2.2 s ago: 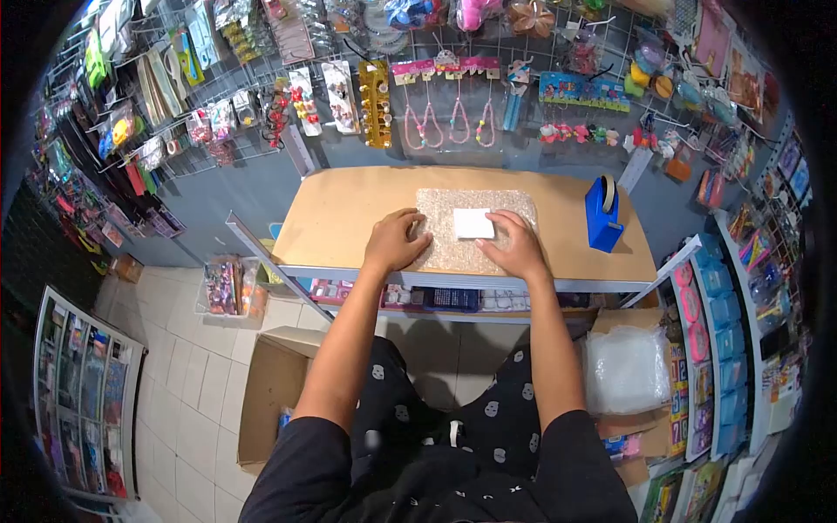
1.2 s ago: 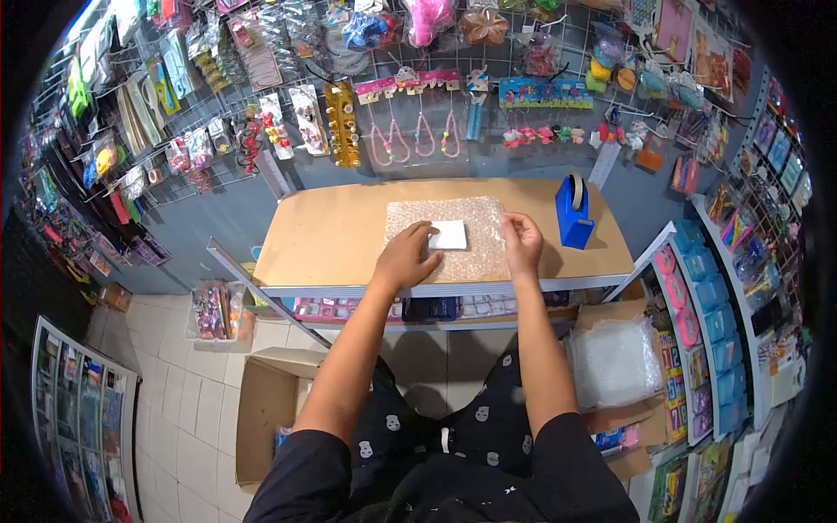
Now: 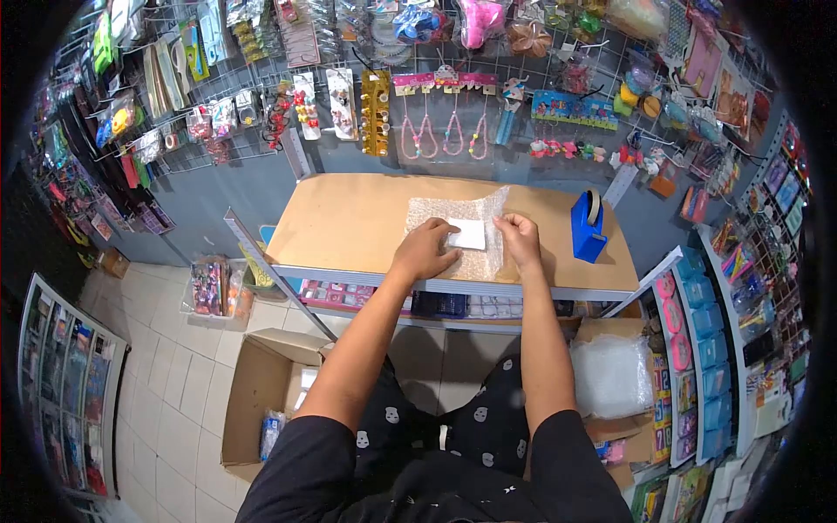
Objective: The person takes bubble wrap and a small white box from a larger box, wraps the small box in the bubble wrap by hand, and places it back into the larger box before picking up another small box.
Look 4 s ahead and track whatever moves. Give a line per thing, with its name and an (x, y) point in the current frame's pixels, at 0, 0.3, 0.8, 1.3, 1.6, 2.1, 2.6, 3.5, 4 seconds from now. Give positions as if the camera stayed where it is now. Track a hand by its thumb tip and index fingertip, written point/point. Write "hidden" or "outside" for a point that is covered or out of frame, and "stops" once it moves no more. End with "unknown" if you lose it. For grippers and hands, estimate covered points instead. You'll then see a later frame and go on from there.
left hand: (458, 252)/(455, 231) (457, 253)/(456, 231) (457, 252)/(453, 230) (453, 246)/(447, 228) (454, 242)/(451, 224) (453, 242)/(452, 232) (451, 235)/(450, 227) (422, 228)/(412, 223) (456, 215)/(443, 201)
right hand: (494, 218)/(496, 226) (474, 227)/(478, 233) (487, 221)/(486, 226) (478, 232)/(477, 228) (469, 244)/(473, 233) (474, 237)/(476, 228) (465, 247)/(468, 237) (462, 249)/(469, 237) (462, 253)/(468, 237)

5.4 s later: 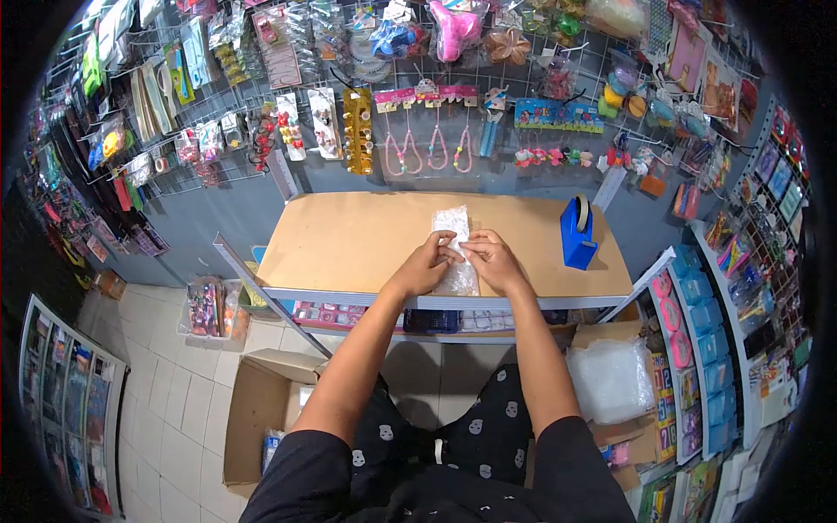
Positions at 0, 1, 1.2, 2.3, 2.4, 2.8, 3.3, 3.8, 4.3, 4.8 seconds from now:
left hand: (449, 262)/(455, 238) (448, 254)/(435, 235) (450, 255)/(436, 231) (435, 278)/(455, 263) (433, 280)/(453, 265) (434, 283)/(455, 271) (444, 281)/(448, 273) (454, 269)/(441, 270) (449, 253)/(436, 260) (447, 246)/(439, 245)
right hand: (471, 251)/(463, 242) (471, 256)/(470, 248) (472, 254)/(477, 242) (480, 258)/(473, 254) (478, 261)/(470, 257) (480, 268)/(470, 262) (476, 288)/(472, 276) (464, 290)/(472, 268) (472, 259)/(476, 262) (470, 248)/(478, 244)

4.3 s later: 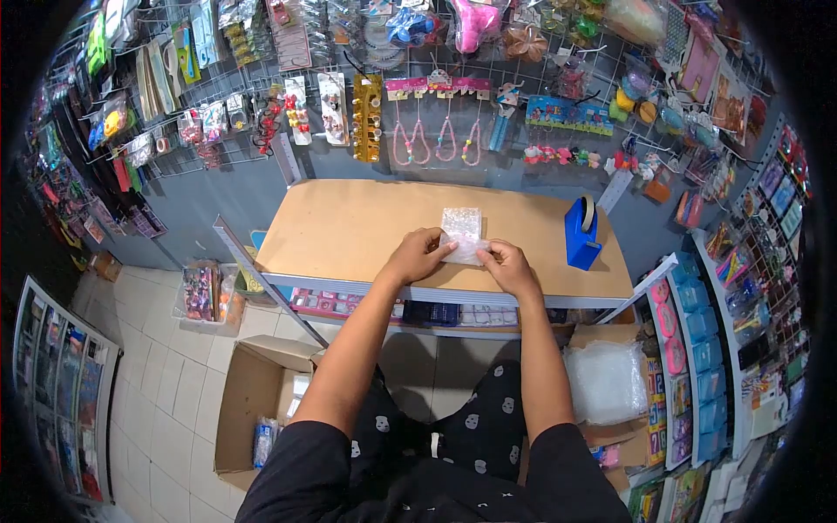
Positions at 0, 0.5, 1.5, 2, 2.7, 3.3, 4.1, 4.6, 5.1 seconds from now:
bubble wrap sheet: (463, 238) (461, 238) (463, 241) (465, 252) (461, 262) (458, 261) (458, 261) (457, 256) (458, 255)
left hand: (454, 246)/(440, 252) (453, 238)/(444, 237) (450, 246)/(448, 231) (447, 253)/(455, 237) (450, 271)/(461, 247) (450, 276)/(463, 250) (448, 284)/(461, 252) (452, 270)/(450, 260) (453, 255)/(443, 258)
right hand: (477, 253)/(480, 256) (475, 241)/(483, 239) (466, 267)/(468, 261) (477, 255)/(480, 250) (479, 275)/(472, 268) (487, 285)/(469, 272) (475, 289)/(470, 278) (473, 257)/(472, 256) (474, 244)/(479, 254)

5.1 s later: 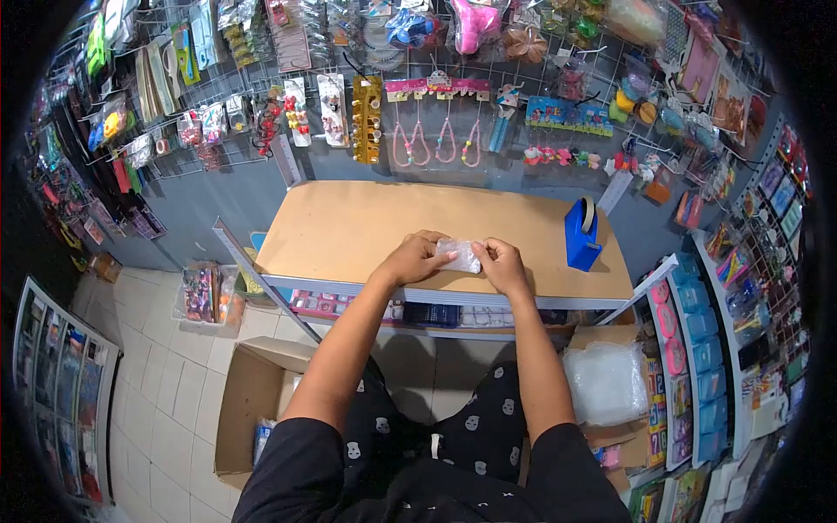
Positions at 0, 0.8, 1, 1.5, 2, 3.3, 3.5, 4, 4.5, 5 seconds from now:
left hand: (453, 257)/(443, 260) (450, 255)/(451, 247) (447, 253)/(449, 243) (446, 252)/(450, 242) (447, 253)/(452, 247) (451, 259)/(443, 253) (450, 260)/(438, 255) (448, 260)/(431, 246) (449, 257)/(446, 250) (451, 281)/(440, 261)
right hand: (474, 246)/(479, 255) (472, 251)/(476, 258) (471, 252)/(477, 257) (472, 255)/(481, 253) (471, 266)/(470, 254) (471, 251)/(481, 251) (471, 251)/(482, 246) (476, 255)/(473, 248) (461, 290)/(466, 253) (460, 292)/(464, 263)

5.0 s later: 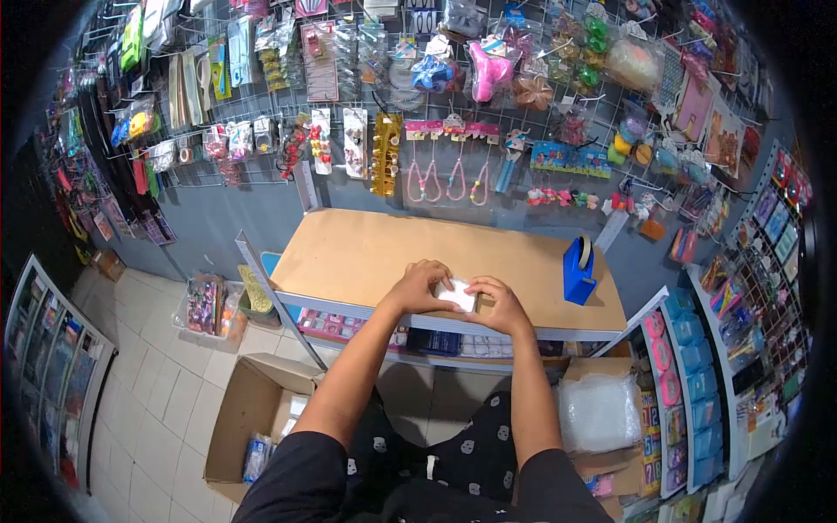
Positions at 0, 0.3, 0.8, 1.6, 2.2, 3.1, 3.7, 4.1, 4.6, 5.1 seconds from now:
small white box: (456, 295) (457, 291) (449, 278) (451, 286) (459, 294) stops
left hand: (455, 309)/(446, 290) (456, 306)/(448, 284) (446, 273)/(443, 271) (449, 286)/(448, 280) (451, 292)/(451, 289) stops
right hand: (463, 319)/(468, 293) (467, 302)/(470, 288) (475, 300)/(477, 271) (464, 324)/(462, 306) (475, 292)/(478, 296) (477, 290)/(482, 289) (482, 289)/(484, 288) (576, 278)/(580, 276) (586, 271)/(583, 275) (588, 270)/(585, 272)

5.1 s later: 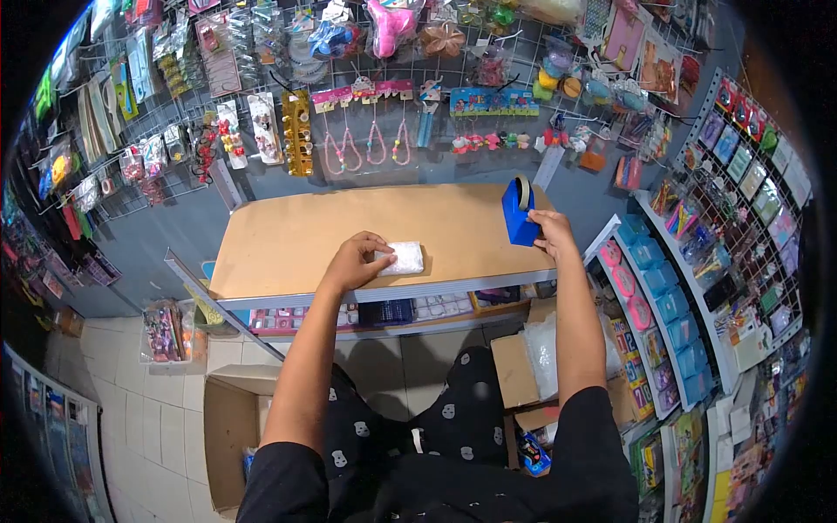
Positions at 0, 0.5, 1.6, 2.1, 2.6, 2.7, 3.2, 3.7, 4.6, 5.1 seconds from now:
piece of clear tape: hidden hidden (531, 222) (518, 244) (420, 262) (414, 257) (400, 254) (396, 252) hidden hidden
right hand: (530, 210)/(527, 213) (532, 216)/(529, 219) (530, 225)/(531, 229) (517, 243)/(519, 241) (421, 262)/(426, 235) (415, 260)/(422, 227) (412, 250)/(419, 224) (412, 246)/(413, 230) (439, 247)/(430, 244) (416, 258)/(403, 247)

